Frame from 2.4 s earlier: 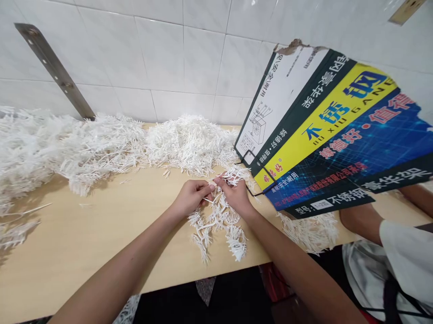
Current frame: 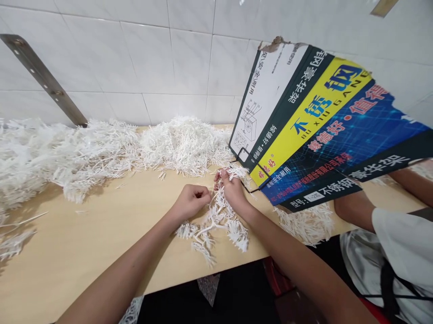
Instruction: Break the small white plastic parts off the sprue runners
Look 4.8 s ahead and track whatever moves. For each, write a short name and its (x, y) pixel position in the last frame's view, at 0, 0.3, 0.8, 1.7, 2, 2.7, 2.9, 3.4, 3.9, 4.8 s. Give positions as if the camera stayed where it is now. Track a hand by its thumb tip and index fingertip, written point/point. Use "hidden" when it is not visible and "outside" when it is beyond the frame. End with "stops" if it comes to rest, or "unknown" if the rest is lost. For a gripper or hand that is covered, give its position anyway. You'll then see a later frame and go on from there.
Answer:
white branched plastic sprue runner: (217, 216) (213, 214) (213, 215) (211, 233) (209, 227) (210, 216) (209, 219) (212, 220) stops
left hand: (210, 194)/(203, 202) (207, 180)/(209, 191) (214, 192)/(208, 201) (218, 196)/(223, 186) (210, 187)/(207, 182) (209, 185)/(201, 195) (207, 185)/(198, 193) (206, 182)/(199, 197) (205, 183)/(200, 194) (207, 186)/(206, 191)
right hand: (218, 169)/(215, 178) (212, 172)/(212, 178) (219, 169)/(214, 178) (202, 208)/(200, 211) (201, 198)/(208, 203) (206, 190)/(212, 200) (204, 191)/(213, 198) (205, 186)/(212, 184) (205, 188)/(210, 186) (208, 185)/(207, 184)

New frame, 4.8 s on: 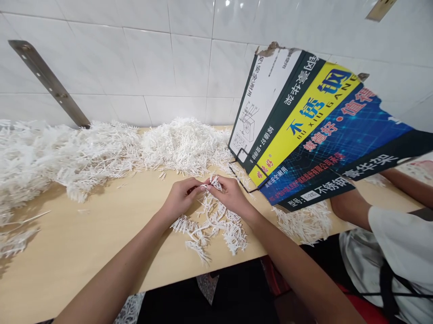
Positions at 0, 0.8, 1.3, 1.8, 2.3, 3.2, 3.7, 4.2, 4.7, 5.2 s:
white branched plastic sprue runner: (212, 221) (213, 228) (212, 229) (209, 232) (211, 235) (213, 233) (214, 236) (212, 230) (212, 232) (213, 236)
left hand: (206, 187)/(206, 192) (201, 182)/(200, 192) (210, 187)/(207, 195) (210, 190)/(202, 200) (206, 195)/(200, 205) (207, 192)/(205, 198) (210, 190)/(208, 193) (200, 187)/(204, 183) (203, 193)/(210, 189) (205, 193)/(207, 197)

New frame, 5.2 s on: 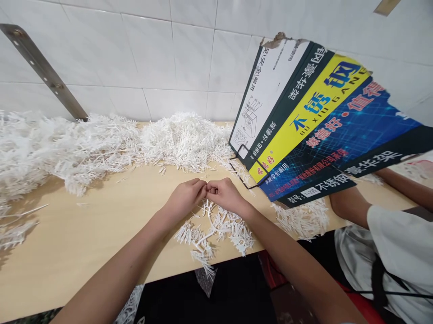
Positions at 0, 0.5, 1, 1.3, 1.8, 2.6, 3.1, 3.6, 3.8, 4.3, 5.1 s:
white branched plastic sprue runner: (214, 229) (214, 226) (215, 228) (215, 228) (263, 225) (240, 208) (240, 211) (245, 210) (249, 215) (241, 208) (239, 205)
left hand: (206, 187)/(208, 191) (206, 187)/(209, 187) (204, 191)/(200, 198) (210, 187)/(202, 198) (194, 172)/(188, 185) (208, 180)/(208, 182) (206, 182)/(208, 188) (215, 193)/(213, 201) (205, 206)/(201, 214) (205, 179)/(208, 186) (206, 179)/(203, 161)
right hand: (207, 192)/(212, 197) (208, 185)/(211, 192) (205, 191)/(212, 198) (209, 187)/(214, 195) (230, 178)/(237, 189) (209, 178)/(214, 188) (207, 184)/(216, 192) (220, 197)/(220, 202) (225, 202)/(229, 205) (211, 182)/(213, 189) (217, 172)/(215, 179)

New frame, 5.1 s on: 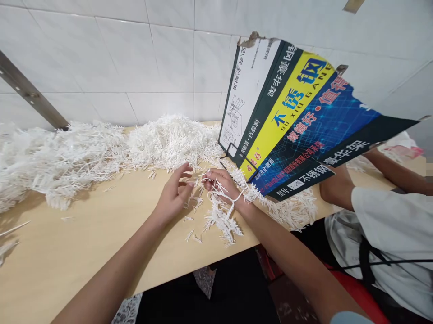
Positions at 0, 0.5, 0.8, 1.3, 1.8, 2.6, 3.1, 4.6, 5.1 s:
white branched plastic sprue runner: (230, 203) (242, 196) (245, 198) (266, 223) (242, 240) (216, 220) (216, 205) (214, 207) (216, 211)
left hand: (195, 180)/(192, 162) (203, 208)/(209, 178) (207, 250)/(223, 222) (204, 171)/(207, 160) (231, 213)/(233, 208) (207, 179)/(204, 176) (200, 174)/(198, 170) (198, 176)/(199, 178) (202, 179)/(192, 183)
right hand: (206, 173)/(205, 179) (233, 159)/(227, 169) (253, 158)/(241, 168) (265, 171)/(253, 180) (242, 179)/(233, 178) (211, 191)/(208, 182) (200, 183)/(202, 186) (199, 179)/(197, 180) (199, 183)/(202, 189)

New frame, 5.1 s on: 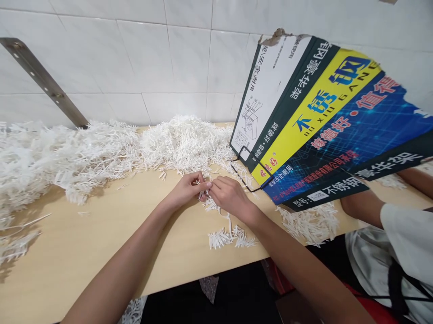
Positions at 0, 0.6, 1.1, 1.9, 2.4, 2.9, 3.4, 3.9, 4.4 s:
left hand: (214, 184)/(202, 187) (201, 194)/(204, 197) (199, 196)/(196, 202) (196, 195)/(187, 204) (169, 168)/(167, 182) (178, 168)/(182, 165) (200, 191)/(207, 176) (195, 192)/(192, 201) (191, 180)/(194, 173)
right hand: (210, 187)/(212, 194) (210, 189)/(213, 192) (207, 194)/(205, 196) (215, 195)/(208, 198) (217, 192)/(211, 194) (212, 184)/(212, 191) (209, 188)/(209, 194) (211, 193)/(208, 197) (211, 188)/(209, 193)

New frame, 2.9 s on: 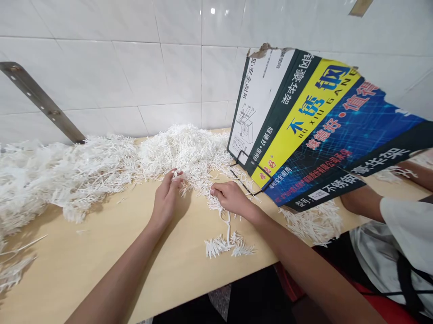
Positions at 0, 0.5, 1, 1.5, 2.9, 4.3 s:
white branched plastic sprue runner: (226, 225) (227, 228) (228, 229) (228, 229) (222, 226) (232, 237)
left hand: (178, 177)/(182, 173) (202, 198)/(208, 183) (197, 200)/(195, 209) (192, 188)/(194, 181) (204, 210)/(189, 220) (200, 203)/(202, 206)
right hand: (213, 190)/(214, 197) (210, 195)/(211, 200) (213, 199)/(210, 204) (213, 195)/(211, 199) (213, 192)/(211, 198) (208, 206)/(211, 210)

